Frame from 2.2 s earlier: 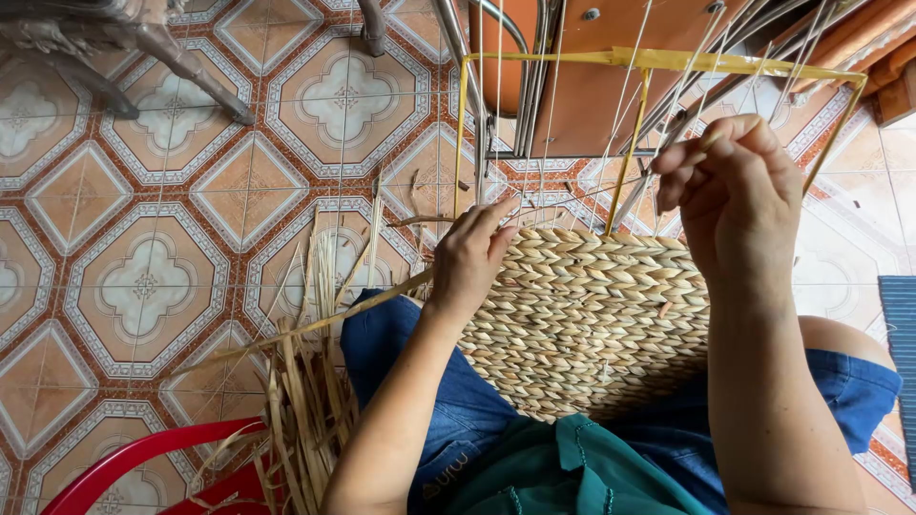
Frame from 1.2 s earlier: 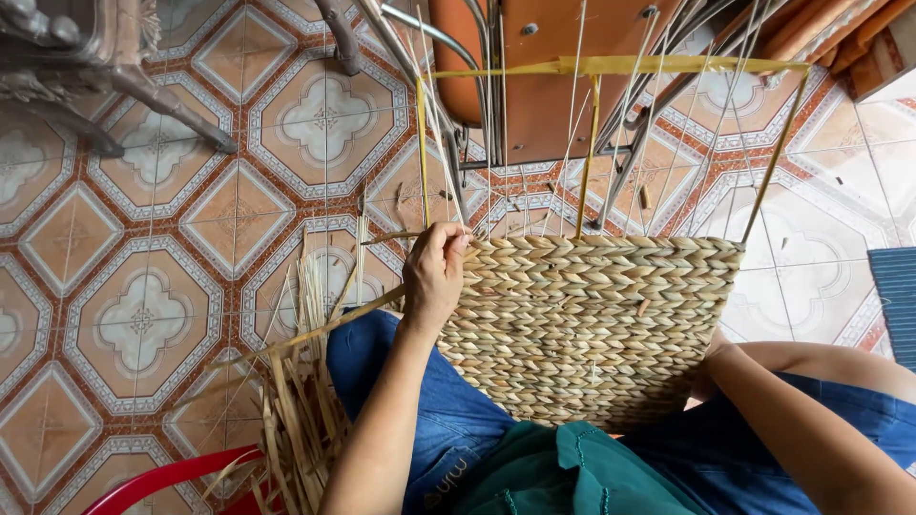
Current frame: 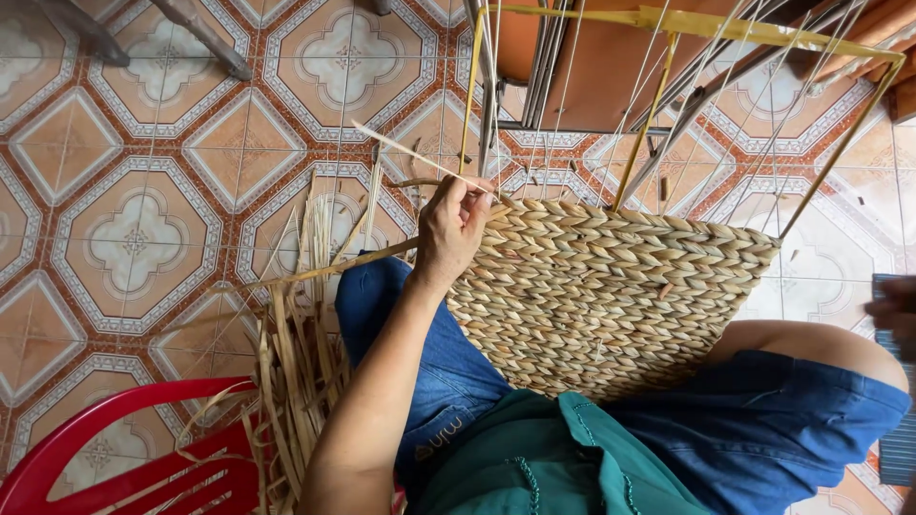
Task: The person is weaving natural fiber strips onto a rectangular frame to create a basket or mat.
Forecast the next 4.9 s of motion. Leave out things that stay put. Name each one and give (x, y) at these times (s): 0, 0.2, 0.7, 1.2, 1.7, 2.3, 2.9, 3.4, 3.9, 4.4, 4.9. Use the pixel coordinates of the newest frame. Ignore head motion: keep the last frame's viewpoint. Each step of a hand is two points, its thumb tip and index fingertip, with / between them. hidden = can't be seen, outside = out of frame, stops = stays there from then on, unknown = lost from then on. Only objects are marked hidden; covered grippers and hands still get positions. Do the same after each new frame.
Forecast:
metal scissors: (899, 315) (629, 258) (559, 231) (552, 233) (867, 239) hidden hidden hidden hidden hidden hidden
thin white stick: (422, 157) (418, 161) (413, 161) (408, 110) (393, 142) (419, 146) (445, 152) (487, 160) (508, 167) (508, 126) (529, 119)
dried fiber strip: (329, 269) (329, 269) (329, 269) (329, 269) (329, 269) (329, 269) (329, 269) (329, 269) (329, 269) (296, 259) (334, 248)
left hand: (489, 193)/(485, 190) (487, 193)/(483, 189) (484, 194)/(479, 192) (487, 182)/(481, 186) (449, 213)/(451, 211) (461, 228)/(461, 224) (475, 234)/(474, 230) (479, 253)/(478, 247) (501, 259)/(499, 251) (436, 209)/(434, 211) (279, 267)/(262, 280)
right hand: (872, 311)/(855, 308) (653, 316)/(662, 247) (583, 271)/(581, 213) (571, 273)/(567, 218) (888, 213)/(891, 207) (734, 242)/(733, 228) (758, 243)/(758, 231) (836, 245)/(827, 236) (529, 224)/(512, 211) (510, 174)/(509, 176) (518, 171)/(519, 175)

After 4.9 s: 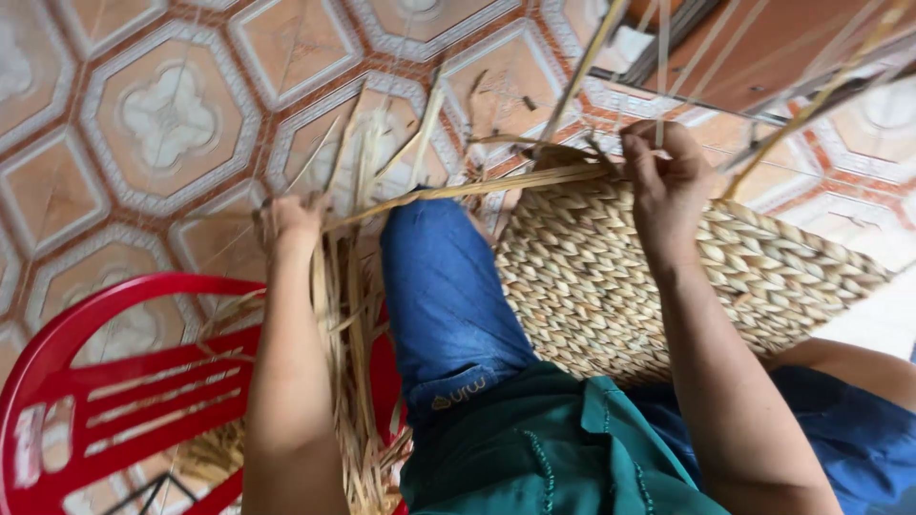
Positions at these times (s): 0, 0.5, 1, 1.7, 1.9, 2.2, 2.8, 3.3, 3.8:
woven fiber panel on yellow wire frame: (680, 243) (689, 243) (691, 233) stops
thin white stick: (663, 79) (655, 102) (677, 131) (632, 193) (609, 199) (630, 122) (536, 141) (561, 119) (592, 110)
long dried fiber strip: hidden (255, 290) (308, 185) (418, 132) (409, 115) (433, 134) (376, 105) outside outside
dried fiber strip: (458, 190) (458, 190) (458, 190) (458, 190) (458, 190) (458, 190) (408, 149) (411, 176) (415, 183)
left hand: (328, 194)/(308, 204) (208, 159)/(213, 161) (456, 137)/(467, 122) (596, 156)/(608, 136) (594, 154)/(591, 148) (588, 153)/(592, 143) (557, 142)/(559, 144) (574, 133)/(579, 131) (570, 142)/(581, 133)
right hand: (630, 138)/(629, 144) (625, 150)/(629, 151) (638, 165)/(638, 163) (629, 192)/(632, 182) (621, 189)/(624, 180) (627, 129)/(634, 129) (600, 145)/(602, 122) (598, 135)/(604, 125) (590, 126)/(594, 128)

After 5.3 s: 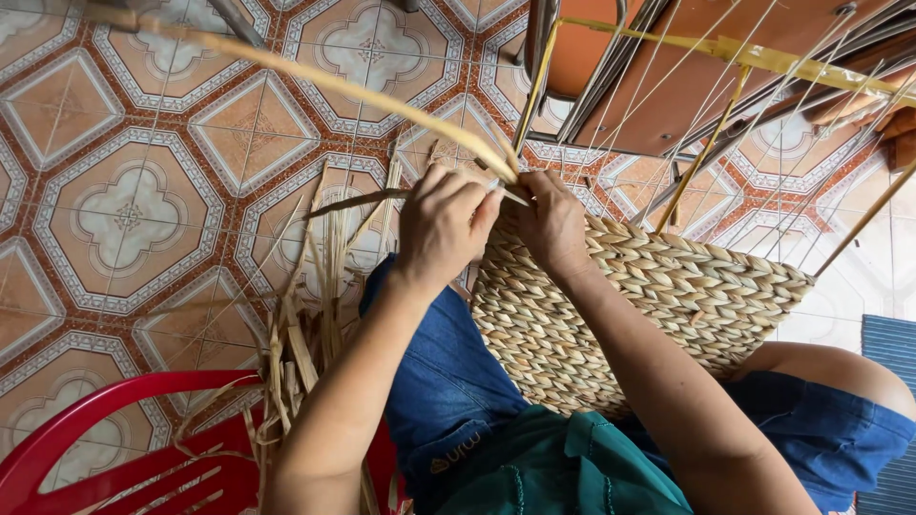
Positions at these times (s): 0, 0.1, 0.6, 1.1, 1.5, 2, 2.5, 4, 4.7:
thin white stick: (501, 190) (507, 173) (481, 134) (554, 189) (590, 69) (620, 61) (629, 125) hidden (513, 124)
long dried fiber strip: (329, 82) (421, 67) (535, 64) (529, 83) (523, 86) (482, 99) (372, 166) (382, 153) (430, 161)
dried fiber strip: (365, 199) (364, 205) (370, 263) (368, 242) (377, 258) (385, 259) (385, 259) (351, 202) (533, 136)
left hand: (495, 189)/(483, 187) (499, 181)/(488, 154) (507, 164)/(522, 165) (485, 170)/(498, 179) (477, 182)/(486, 189) (440, 181)/(455, 192) (342, 162)/(358, 157) (477, 208)/(480, 200) (495, 199)/(509, 195)
right hand: (514, 190)/(519, 179) (520, 186)/(529, 170) (513, 171)/(524, 181) (545, 189)/(536, 180) (577, 134)/(575, 122) (595, 123)/(587, 132) (607, 124)/(597, 121) (475, 188)/(478, 186) (537, 188)/(536, 174)

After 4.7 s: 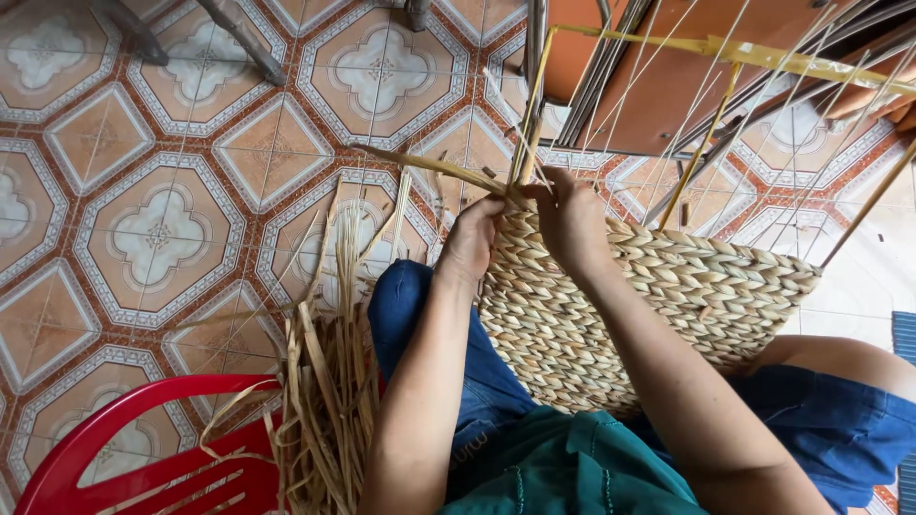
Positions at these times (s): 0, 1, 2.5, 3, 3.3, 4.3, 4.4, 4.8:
thin white stick: (515, 126) (536, 149) (568, 385) hidden hidden (495, 207) (494, 205) (559, 245)
long dried fiber strip: (437, 166) (414, 183) (489, 349) (507, 339) (481, 319) (688, 267) (712, 327) (678, 315)
dried fiber strip: (534, 136) (519, 155) (571, 355) (681, 225) (662, 129) (613, 351) (611, 351) (645, 317)
left hand: (501, 200)/(515, 196) (497, 194)/(507, 190) (507, 196)/(525, 190) (515, 195)/(516, 190) (512, 195)/(515, 196) (533, 195)/(541, 189) (523, 189)/(531, 189) (523, 193)/(527, 192)
right hand: (541, 187)/(540, 173) (535, 186)/(543, 157) (610, 358)/(604, 309) (564, 214)/(550, 198) (524, 196)/(529, 178) (543, 218)/(565, 197) (542, 214)/(565, 207) (564, 251)/(559, 229)

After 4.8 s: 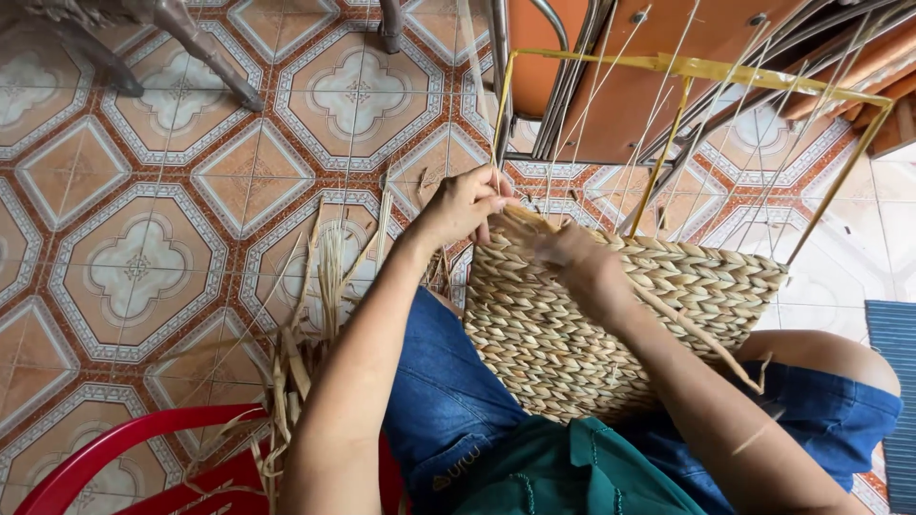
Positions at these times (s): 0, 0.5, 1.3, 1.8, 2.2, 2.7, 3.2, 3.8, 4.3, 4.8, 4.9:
woven fiber panel on yellow wire frame: (618, 275) (622, 273) (624, 273) (623, 267) (626, 266) (627, 272) (628, 266) (625, 266) (629, 266) stops
thin white stick: (544, 248) (559, 148) hidden hidden hidden (483, 188) (496, 199) (547, 228) (545, 212) (543, 198) (542, 199)
long dried fiber strip: (666, 310) (700, 329) (622, 305) (623, 298) (641, 285) (724, 308) (716, 249) (705, 172) (672, 134) (712, 259) (721, 275)
dried fiber strip: (630, 315) (592, 90) (633, 211) (582, 226) (657, 212) (678, 213) (634, 220) (587, 229) (589, 255) (594, 313) (593, 311)
left hand: (505, 198)/(510, 196) (509, 191)/(512, 191) (522, 202)/(526, 197) (527, 186)/(529, 199) (528, 196)/(525, 182) (537, 214)/(539, 209) (538, 198)/(538, 199) (531, 191)/(528, 194) (532, 200)/(534, 196) (548, 213)/(562, 203) (551, 204)/(560, 198)
right hand: (549, 253)/(542, 231) (535, 192)/(534, 191) (741, 188)/(721, 160) (605, 228)/(626, 235) (548, 238)/(576, 217) (537, 216)/(559, 205) (558, 201)/(568, 204) (602, 197)/(607, 187) (606, 171)/(595, 168) (589, 235)/(610, 220) (591, 237)/(617, 233)

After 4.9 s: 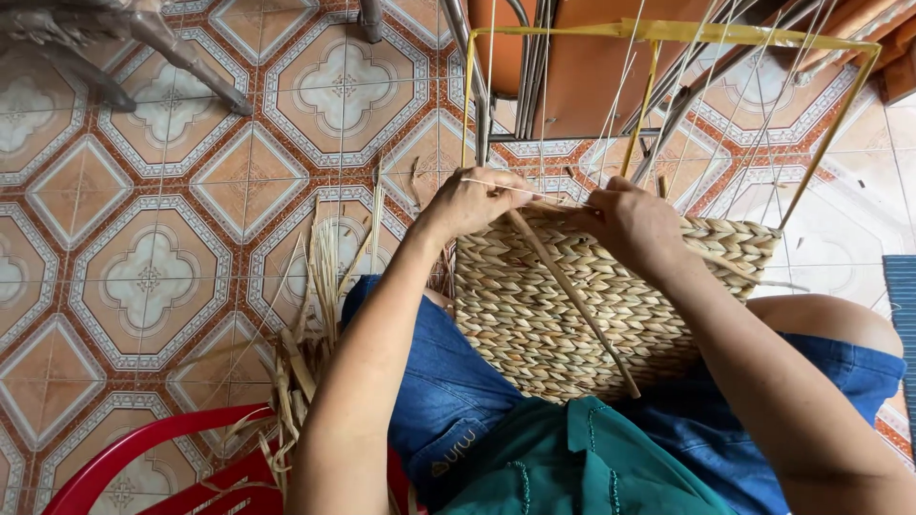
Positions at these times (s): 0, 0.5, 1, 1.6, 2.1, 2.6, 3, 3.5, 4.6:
thin white stick: (518, 192) (502, 308) (548, 111) (557, 171) (563, 217) (510, 214) (511, 220) (564, 192) (604, 81)
long dried fiber strip: (701, 255) (645, 271) (694, 259) (591, 241) (591, 235) (663, 190) (598, 158) (709, 278) (645, 252)
dried fiber strip: (575, 300) (559, 317) (646, 150) (599, 214) (585, 215) (702, 245) (662, 255) (616, 268) (615, 257)
left hand: (526, 196)/(535, 189) (520, 193)/(516, 185) (527, 197)/(524, 192) (533, 208)/(540, 201) (528, 189)/(517, 177) (544, 192)/(539, 192) (546, 198)/(548, 198) (550, 193)/(556, 193) (535, 199)/(535, 187)
right hand: (569, 226)/(596, 219) (552, 281)/(533, 259) (562, 189)/(549, 179) (596, 215)/(607, 188) (605, 241)/(616, 226) (578, 213)/(582, 205) (551, 223)/(555, 213) (602, 220)/(632, 225) (589, 143)/(587, 140)

